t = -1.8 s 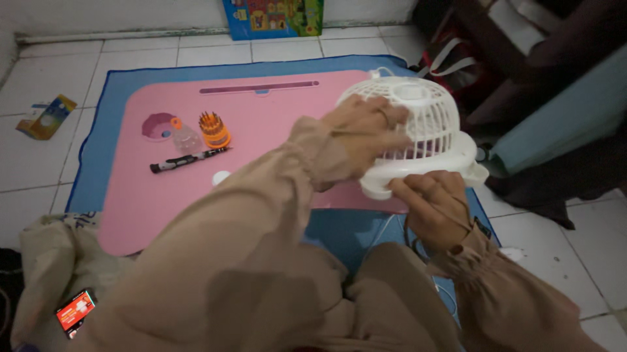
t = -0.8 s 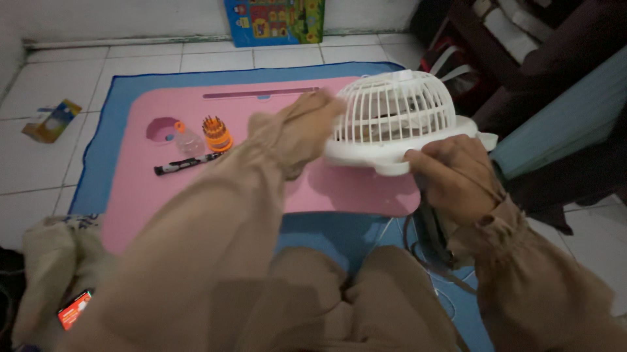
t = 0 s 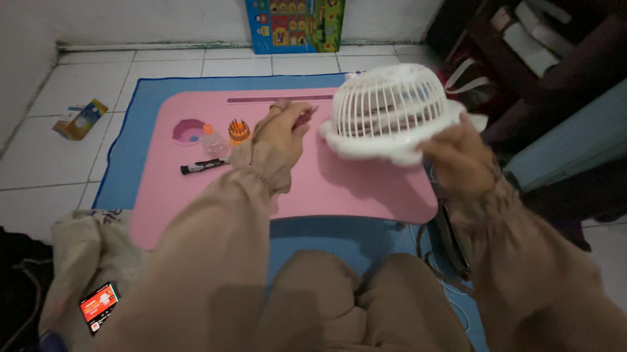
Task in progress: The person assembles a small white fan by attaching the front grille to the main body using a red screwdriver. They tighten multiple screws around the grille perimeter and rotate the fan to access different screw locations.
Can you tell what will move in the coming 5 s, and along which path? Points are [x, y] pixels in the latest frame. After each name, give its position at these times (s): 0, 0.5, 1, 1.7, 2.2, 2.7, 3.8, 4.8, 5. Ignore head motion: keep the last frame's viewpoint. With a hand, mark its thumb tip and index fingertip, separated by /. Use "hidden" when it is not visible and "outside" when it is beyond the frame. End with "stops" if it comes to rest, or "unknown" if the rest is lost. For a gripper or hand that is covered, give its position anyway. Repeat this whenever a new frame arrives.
small white fan: [392, 115] [380, 143] [378, 143] [386, 134] [388, 130] [383, 127] [368, 128] [353, 128] [353, 126]
red screwdriver: [306, 115] [341, 177] [349, 187] hidden hidden [390, 173] [467, 161] [382, 180] [382, 181]
left hand: [306, 127]/[311, 111] [320, 184]/[346, 174] [342, 196]/[351, 181] [343, 199]/[354, 191] [335, 193]/[358, 183] [372, 190]/[387, 179] [390, 150]/[423, 124] [367, 153]/[377, 109] [358, 174]/[381, 118]
right hand: [426, 153]/[415, 146] [420, 211]/[409, 201] [433, 213]/[417, 202] [384, 213]/[380, 195] [383, 211]/[385, 193] [391, 203]/[395, 172] [453, 170]/[458, 160] [387, 189]/[378, 172] [389, 188]/[379, 170]

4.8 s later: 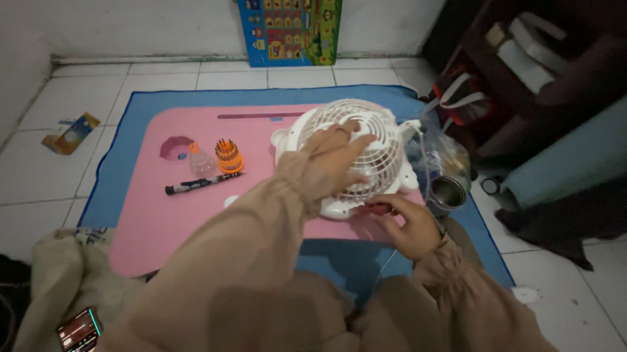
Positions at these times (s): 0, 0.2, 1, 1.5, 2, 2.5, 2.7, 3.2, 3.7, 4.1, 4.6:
small white fan: [345, 156] [345, 154] [353, 149] [347, 147] [350, 147] [345, 148] [341, 151] [337, 166] [335, 172] [338, 170] [332, 171]
red screwdriver: [375, 208] [375, 210] [395, 210] [435, 192] [426, 184] [373, 209] [362, 211] [377, 207] [382, 218] stops
left hand: [359, 183]/[370, 137] [349, 204]/[374, 146] [321, 200]/[342, 165] [368, 201]/[390, 184] [382, 182]/[402, 147] [308, 193]/[325, 168] [294, 205]/[308, 191] [333, 248]/[355, 224] [354, 198]/[359, 180] [375, 190]/[377, 155] [371, 189]/[366, 151]
right hand: [381, 218]/[371, 200] [382, 218]/[372, 199] [392, 220]/[389, 201] [432, 199]/[434, 190] [425, 186]/[426, 178] [372, 218]/[373, 200] [359, 221]/[361, 202] [379, 217]/[379, 190] [384, 225]/[383, 200] [377, 220]/[374, 200] [382, 222]/[379, 214]

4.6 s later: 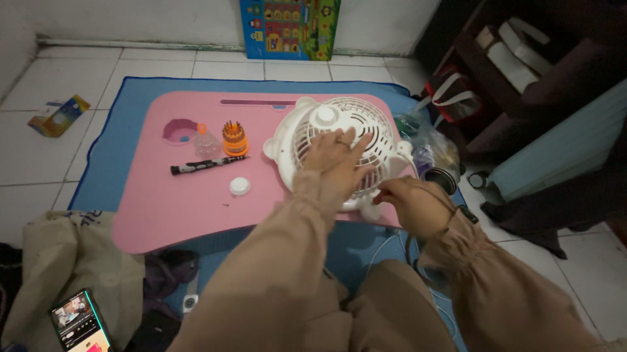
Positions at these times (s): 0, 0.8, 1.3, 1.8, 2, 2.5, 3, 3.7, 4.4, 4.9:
small white fan: [336, 153] [340, 149] [334, 157] [330, 160] [328, 161] [326, 161] [327, 161] stops
red screwdriver: [380, 197] [389, 190] [402, 182] [398, 180] [395, 180] [395, 177] [394, 185] [395, 178] [401, 173] [401, 174]
left hand: [373, 170]/[369, 134] [377, 161]/[377, 102] [383, 170]/[372, 100] [382, 177]/[378, 127] [387, 178]/[375, 126] [385, 178]/[374, 127] [382, 178]/[378, 129] [383, 178]/[380, 126] stops
right hand: [382, 200]/[379, 193] [392, 192]/[389, 189] [408, 181]/[403, 177] [399, 178]/[404, 184] [394, 176]/[406, 179] [411, 176]/[394, 177] [400, 189]/[408, 187] [404, 185]/[399, 177] [396, 175]/[406, 161] [406, 180]/[402, 159]

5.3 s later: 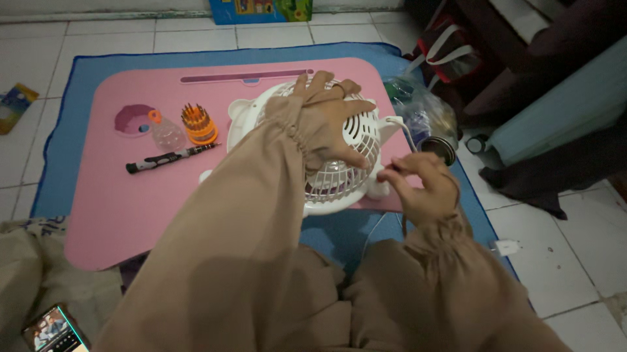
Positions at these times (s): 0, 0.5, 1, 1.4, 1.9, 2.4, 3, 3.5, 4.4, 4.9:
small white fan: [308, 145] [310, 148] [304, 149] [306, 149] [305, 147] [304, 142] [309, 132] [307, 126] [308, 124] [303, 132]
red screwdriver: [389, 173] [385, 172] [388, 173] [384, 172] [383, 171] [389, 172] [399, 166] [402, 192] [383, 206] [376, 184]
left hand: [363, 178]/[370, 104] [365, 177]/[372, 107] [358, 180]/[367, 108] [359, 179]/[368, 109] [358, 179]/[369, 112] [358, 179]/[372, 112] [357, 175]/[377, 113] [354, 168]/[381, 124] [356, 162]/[380, 112] [356, 190]/[374, 126]
right hand: [383, 172]/[395, 160] [385, 177]/[382, 158] [397, 173]/[407, 159] [383, 177]/[387, 163] [391, 174]/[390, 151] [395, 177]/[400, 158] [408, 171]/[407, 150] [417, 195]/[415, 182] [400, 218]/[379, 200] [381, 188]/[387, 174]

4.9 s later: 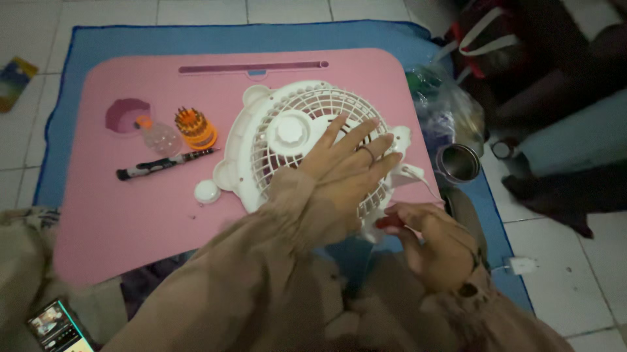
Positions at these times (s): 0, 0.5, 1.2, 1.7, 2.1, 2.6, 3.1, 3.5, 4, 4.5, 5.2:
small white fan: [312, 156] [313, 166] [308, 184] [310, 178] [316, 168] [313, 170] [314, 164] [317, 166] [313, 160] stops
red screwdriver: [390, 222] [390, 218] [378, 219] [382, 227] [392, 231] hidden hidden hidden hidden hidden hidden
left hand: [366, 229]/[395, 155] [359, 218]/[392, 156] [362, 240]/[411, 181] [372, 250]/[403, 234] [376, 223]/[387, 214] [373, 246]/[381, 227] [391, 223]/[401, 224] [389, 223]/[399, 211] [359, 252]/[382, 236] [342, 240]/[354, 230] [331, 248]/[336, 231]
right hand: [395, 225]/[403, 215] [378, 226]/[390, 211] [387, 224]/[384, 208] [393, 218]/[400, 209] [378, 232]/[389, 203] [387, 228]/[384, 209] [402, 229]/[387, 200] [371, 243]/[379, 215] [351, 248]/[348, 235] [351, 246]/[345, 236] [348, 243]/[341, 233]

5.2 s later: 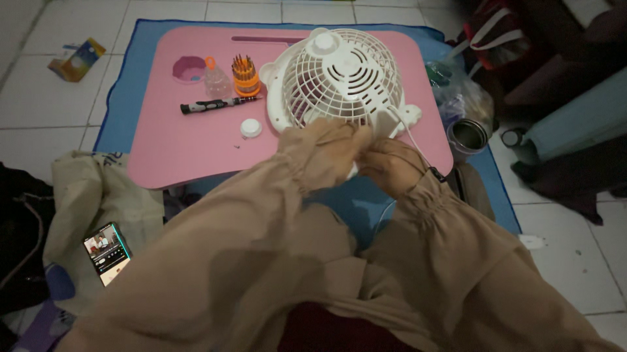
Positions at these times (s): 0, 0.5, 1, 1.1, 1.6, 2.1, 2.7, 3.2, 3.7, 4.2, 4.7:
red screwdriver: hidden hidden hidden hidden hidden hidden hidden [346, 162] [366, 158] [411, 128] [441, 113]
left hand: [351, 158]/[356, 145] [348, 149]/[360, 143] [342, 153]/[368, 138] [346, 149]/[360, 142] [356, 146]/[345, 168] [351, 147]/[371, 143] [338, 153]/[360, 147] [329, 168]/[343, 164] [335, 156]/[367, 122] [374, 137]/[393, 77] [419, 110]/[440, 83]
right hand: [364, 172]/[358, 161] [362, 175]/[358, 159] [364, 172]/[361, 164] [363, 174]/[360, 164] [360, 176]/[357, 166] [359, 177]/[357, 166] [358, 180]/[357, 168] [356, 173]/[357, 137] [368, 163]/[373, 145] [410, 135]/[406, 120] [456, 113]/[458, 100]

